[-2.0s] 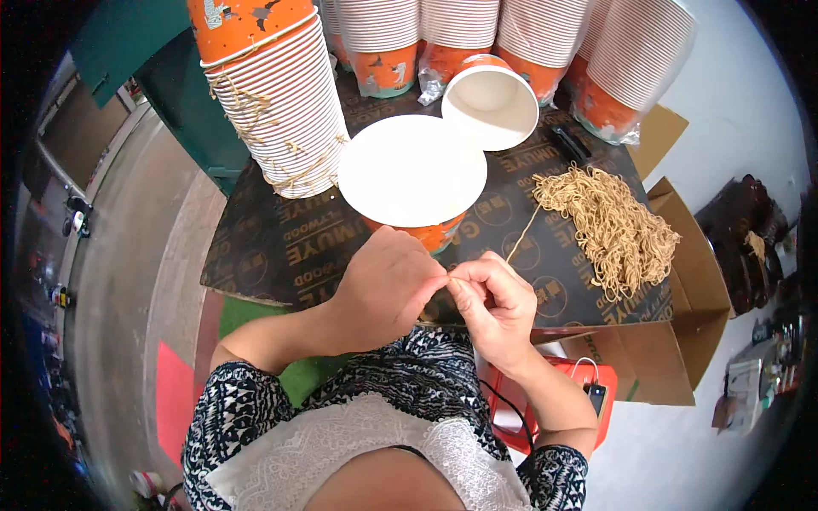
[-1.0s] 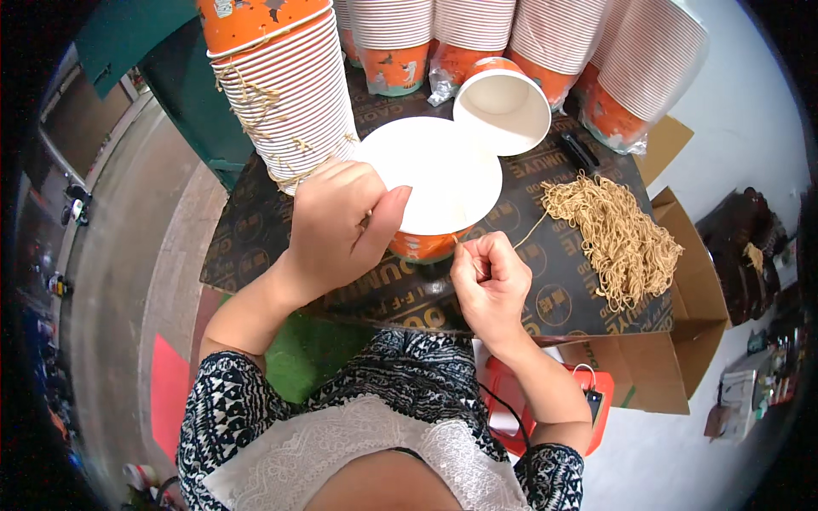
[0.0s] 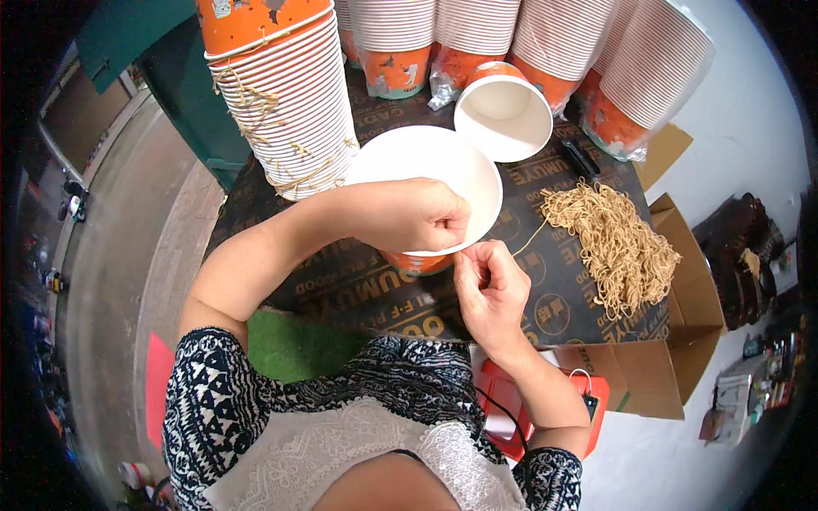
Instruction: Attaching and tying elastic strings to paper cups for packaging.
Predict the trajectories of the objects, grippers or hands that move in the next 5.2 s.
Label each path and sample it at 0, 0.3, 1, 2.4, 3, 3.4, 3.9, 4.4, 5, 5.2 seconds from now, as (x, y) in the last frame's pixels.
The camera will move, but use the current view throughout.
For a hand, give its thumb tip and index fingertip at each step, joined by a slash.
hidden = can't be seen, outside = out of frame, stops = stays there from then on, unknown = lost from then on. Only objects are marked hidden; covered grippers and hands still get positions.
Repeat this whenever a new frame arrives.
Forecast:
tan elastic string: (514, 254) (506, 258) (499, 253) (493, 231) (488, 227) (483, 234) (482, 269) (492, 266) stops
left hand: (455, 245)/(444, 244) (443, 211)/(434, 223) (469, 239)/(468, 237) (467, 252)/(465, 243) (463, 242)/(460, 234) (461, 246)/(458, 237) (448, 221)/(443, 219) (451, 250)/(459, 243) (465, 261)/(466, 251) (465, 263)/(466, 252)
right hand: (457, 257)/(467, 260) (458, 268)/(468, 257) (504, 257)/(501, 245) (489, 251)/(490, 240) (490, 237)/(483, 219) (480, 250)/(478, 241) (469, 291)/(472, 279) (488, 255)/(480, 257) (483, 248)/(470, 259) (484, 248)/(468, 258)

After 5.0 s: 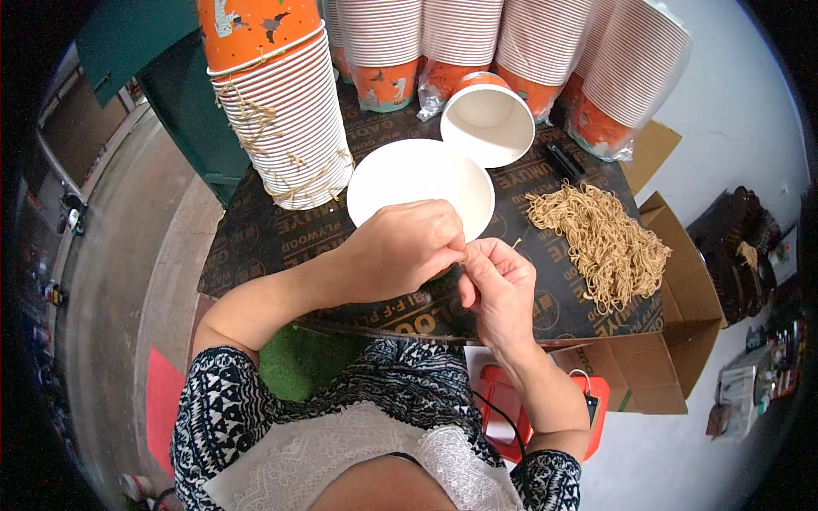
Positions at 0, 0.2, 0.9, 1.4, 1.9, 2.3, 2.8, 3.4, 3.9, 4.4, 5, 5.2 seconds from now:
orange paper cup with white interior: (421, 207) (420, 208) (417, 206) (422, 212) (420, 219) (423, 212) (423, 212) (423, 212) (429, 224) (433, 213) (427, 207) (428, 205)
tan elastic string: (483, 262) (483, 262) (479, 280) (500, 266) (542, 226) (512, 223) (508, 229) (478, 226) (482, 200) (482, 171) (485, 190) (481, 192)
left hand: (452, 258)/(451, 247) (452, 260)/(451, 249) (437, 237)/(437, 234) (368, 175)/(388, 161) (381, 263)/(375, 250) (456, 283)/(472, 265) (456, 317)/(453, 318) (413, 304)/(409, 302) (394, 229)/(397, 229) (405, 176)/(419, 175) (399, 157)/(413, 158) (400, 158)/(413, 160)
right hand: (468, 245)/(457, 257) (469, 245)/(455, 255) (472, 282)/(472, 268) (513, 274)/(511, 269) (572, 244)/(559, 258) (558, 237)/(542, 254) (536, 265)/(530, 256) (471, 310)/(467, 302) (502, 240)/(495, 212) (503, 203)/(490, 177) (483, 191)/(483, 167) (479, 189)/(484, 170)

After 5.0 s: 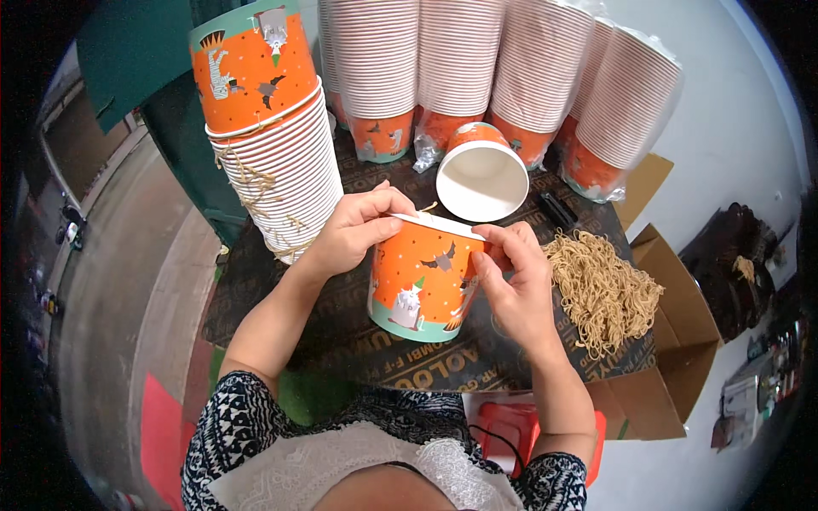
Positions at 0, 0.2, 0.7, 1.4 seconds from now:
tan elastic string: (481, 255) (477, 257) (450, 253) (444, 274)
left hand: (398, 224)/(412, 225) (399, 226)/(411, 226) (399, 277)/(407, 279) (452, 324)/(451, 324)
right hand: (479, 257)/(479, 233) (476, 255)/(480, 236) (470, 282)/(476, 270) (462, 326)/(467, 316)

